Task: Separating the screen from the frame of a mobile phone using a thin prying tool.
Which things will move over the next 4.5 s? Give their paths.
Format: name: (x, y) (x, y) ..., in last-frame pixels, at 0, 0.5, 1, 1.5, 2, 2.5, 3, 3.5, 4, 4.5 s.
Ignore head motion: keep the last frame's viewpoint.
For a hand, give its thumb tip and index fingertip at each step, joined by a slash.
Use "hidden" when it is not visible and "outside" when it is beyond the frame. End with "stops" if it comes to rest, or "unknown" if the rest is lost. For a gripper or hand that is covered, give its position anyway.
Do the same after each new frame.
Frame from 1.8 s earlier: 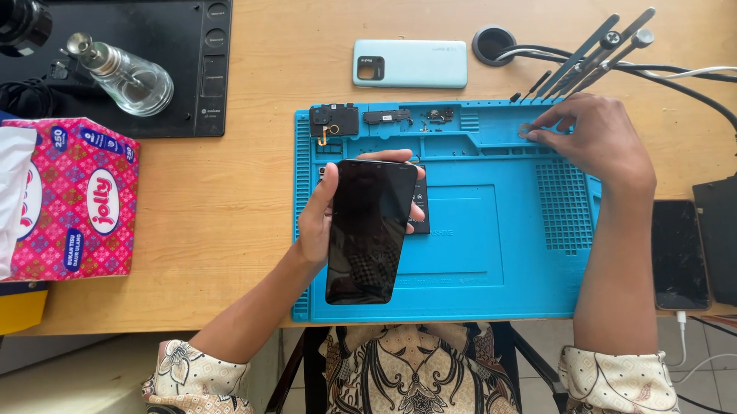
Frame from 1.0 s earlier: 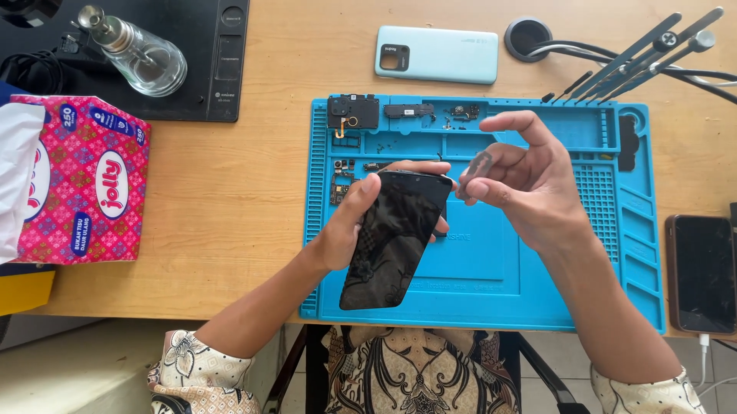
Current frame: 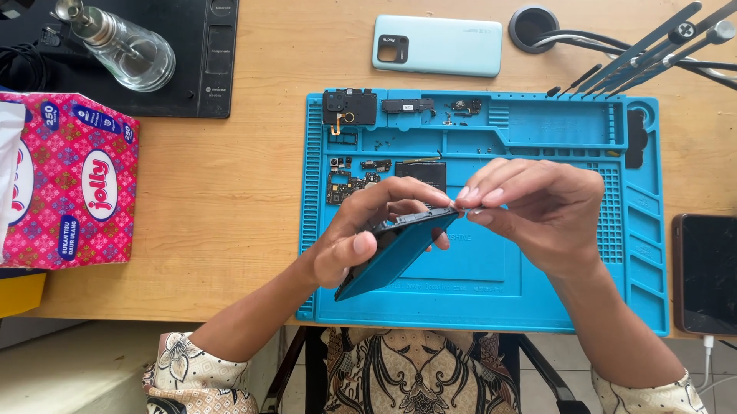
black phone screen and frame assembly: (391, 250) (390, 236) (386, 231) (387, 228) (391, 232) stops
thin metal razor blade: (471, 210) (470, 215) (466, 201) (450, 209) (450, 211) (449, 209) (446, 204) (445, 200) stops
left hand: (372, 239)/(442, 204) (336, 201)/(417, 187) (339, 199)/(410, 178) (342, 216)/(410, 183) (349, 235)/(413, 189) (352, 240)/(415, 191) (344, 223)/(411, 185) (349, 223)/(412, 184) (350, 217)/(414, 182) (346, 216)/(413, 183)
right hand: (468, 220)/(487, 205) (464, 221)/(477, 211) (455, 209)/(462, 197) (434, 211)/(453, 207) (434, 213)/(453, 208) (433, 211)/(450, 208) (431, 210)/(447, 205) (431, 206)/(451, 204) (434, 202)/(452, 201) (435, 201)/(452, 201)

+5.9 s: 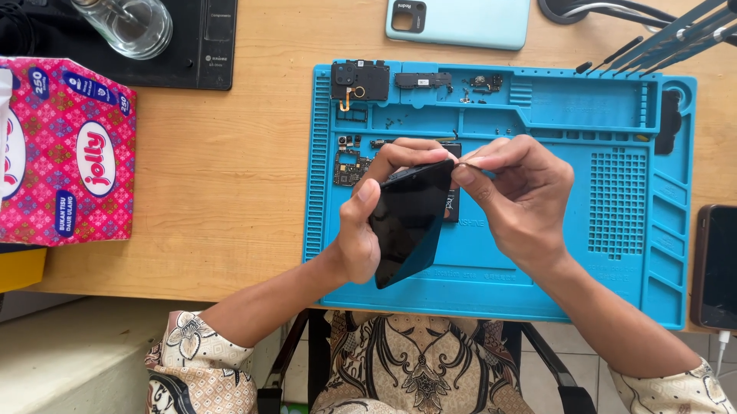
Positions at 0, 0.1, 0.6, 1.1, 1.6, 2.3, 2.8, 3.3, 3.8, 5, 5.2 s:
thin metal razor blade: (474, 168) (475, 167) (479, 168) (474, 171) (470, 173) (470, 171) (464, 164) (459, 161) stops
left hand: (370, 180)/(438, 165) (370, 180)/(438, 167) (366, 188)/(437, 168) (356, 187)/(432, 169) (361, 189)/(433, 168) (365, 186)/(432, 167) (356, 187)/(424, 165) (365, 173)/(422, 157) (360, 168)/(423, 157) (361, 159)/(428, 154) (361, 158)/(428, 153)
right hand: (458, 173)/(479, 171) (457, 174)/(481, 172) (461, 173)/(481, 161) (457, 179)/(465, 182) (460, 179)/(472, 188) (461, 175)/(469, 181) (451, 173)/(462, 178) (447, 171)/(457, 178) (446, 173)/(456, 178) (445, 177)/(447, 180) (446, 177)/(445, 180)

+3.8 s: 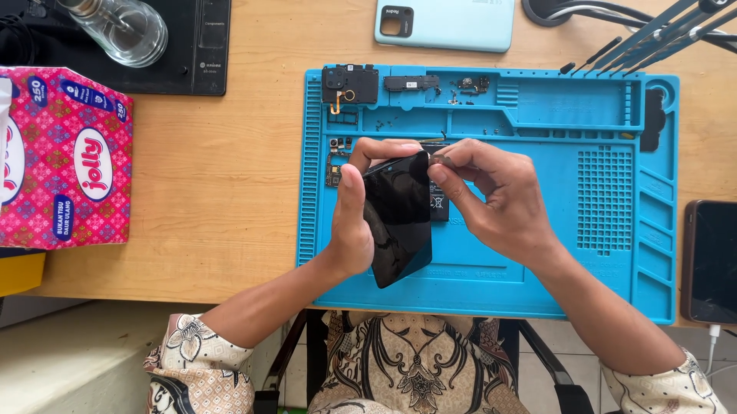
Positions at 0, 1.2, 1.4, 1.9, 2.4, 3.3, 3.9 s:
black phone screen and frame assembly: (398, 217) (397, 218) (397, 219) (394, 216) (389, 217) (386, 223) (355, 204)
thin metal razor blade: (443, 162) (444, 164) (443, 164) (443, 160) (449, 167) (439, 182) (444, 176)
left hand: (346, 169)/(410, 157) (348, 160)/(414, 155) (348, 159)/(414, 154) (348, 152)/(411, 148) (335, 190)/(413, 169) (334, 207)/(406, 183) (287, 186)/(359, 154)
right hand: (434, 173)/(444, 178) (433, 177)/(435, 180) (433, 177)/(434, 180) (431, 175)/(443, 161) (442, 178)/(450, 171) (433, 192)/(445, 190) (439, 188)/(447, 182)

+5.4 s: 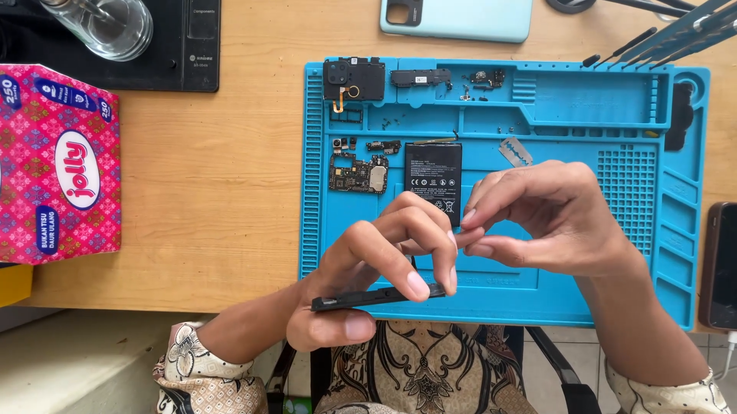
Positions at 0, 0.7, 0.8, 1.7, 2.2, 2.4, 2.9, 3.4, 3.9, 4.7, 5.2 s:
black phone screen and frame assembly: (380, 297) (376, 214) (377, 212) (388, 232) (383, 230) (385, 232) (387, 230) (390, 228) (389, 227) (392, 225) (391, 219)
thin metal razor blade: (515, 153) (515, 153) (516, 152) (464, 201) (512, 160) (454, 199) (450, 195) (455, 193) (453, 196) (435, 189) (435, 189)
left hand: (370, 320)/(416, 291) (322, 183)/(370, 146) (319, 173)/(373, 141) (325, 164)/(397, 167) (323, 168)/(394, 163) (332, 182)/(402, 172) (336, 186)/(404, 169) (337, 186)/(401, 166) (338, 185)/(400, 165) (346, 186)/(396, 167) (345, 171)/(394, 157)
right hand: (476, 253)/(471, 224) (526, 154)/(546, 145) (509, 167)/(538, 154) (464, 211)/(464, 200) (508, 166)/(515, 162) (450, 213)/(458, 199) (446, 205)/(451, 198) (442, 200)/(450, 196) (439, 200)/(450, 198) (431, 195)/(441, 200) (431, 194)/(440, 199)

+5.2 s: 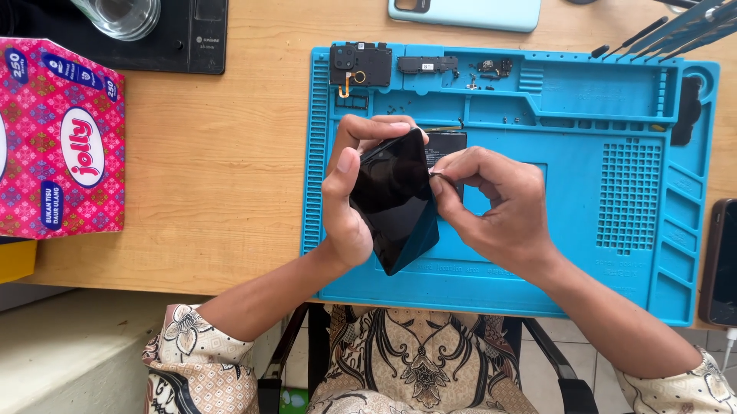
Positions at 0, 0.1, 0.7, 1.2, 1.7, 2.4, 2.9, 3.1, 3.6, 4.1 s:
thin metal razor blade: (440, 175) (441, 174) (436, 175) (441, 174) (441, 175) (446, 162) (447, 163) (447, 162) (504, 162) (527, 139)
left hand: (351, 151)/(400, 139) (353, 151)/(401, 139) (330, 163)/(381, 140) (345, 174)/(390, 153) (349, 173)/(393, 156) (346, 142)/(401, 134) (349, 138)/(403, 136) (348, 136)/(404, 130) (322, 150)/(382, 133) (325, 157)/(379, 139)
right hand: (435, 181)/(445, 186) (435, 182)/(445, 187) (431, 177)/(442, 184) (437, 178)/(445, 185) (436, 176)/(445, 183) (442, 171)/(446, 168) (441, 171)/(444, 172) (443, 172)/(452, 172) (500, 160)/(509, 168) (522, 130)/(531, 144)

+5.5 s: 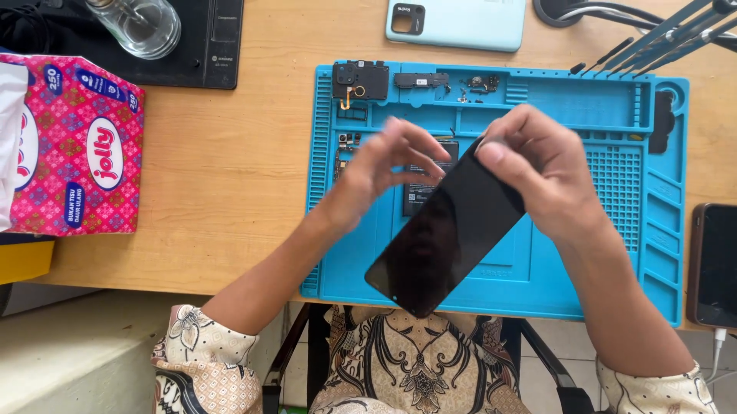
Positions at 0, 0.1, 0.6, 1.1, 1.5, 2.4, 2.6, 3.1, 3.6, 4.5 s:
black phone screen and frame assembly: (449, 230) (447, 232) (427, 202) (419, 212) (419, 214) (420, 215) (420, 214) (408, 198) (411, 205) (415, 212)
thin metal razor blade: hidden hidden (570, 128) (513, 168) (495, 170) (493, 169) (493, 167) (496, 153) (524, 134) (516, 135)
left hand: (392, 122)/(438, 153) (431, 169)/(461, 165) (398, 165)/(471, 175) (370, 222)/(370, 184) (372, 174)/(458, 164) (379, 176)/(463, 154) (380, 176)/(463, 154) (362, 146)/(444, 129) (374, 154)/(454, 138) (378, 160)/(456, 150)
right hand: (486, 148)/(489, 151) (471, 167)/(473, 165) (562, 127)/(570, 128) (515, 173)/(517, 166) (492, 173)/(505, 169) (493, 165)/(500, 162) (492, 162)/(501, 157) (500, 154)/(500, 144) (509, 145)/(519, 131) (508, 143)/(556, 116)

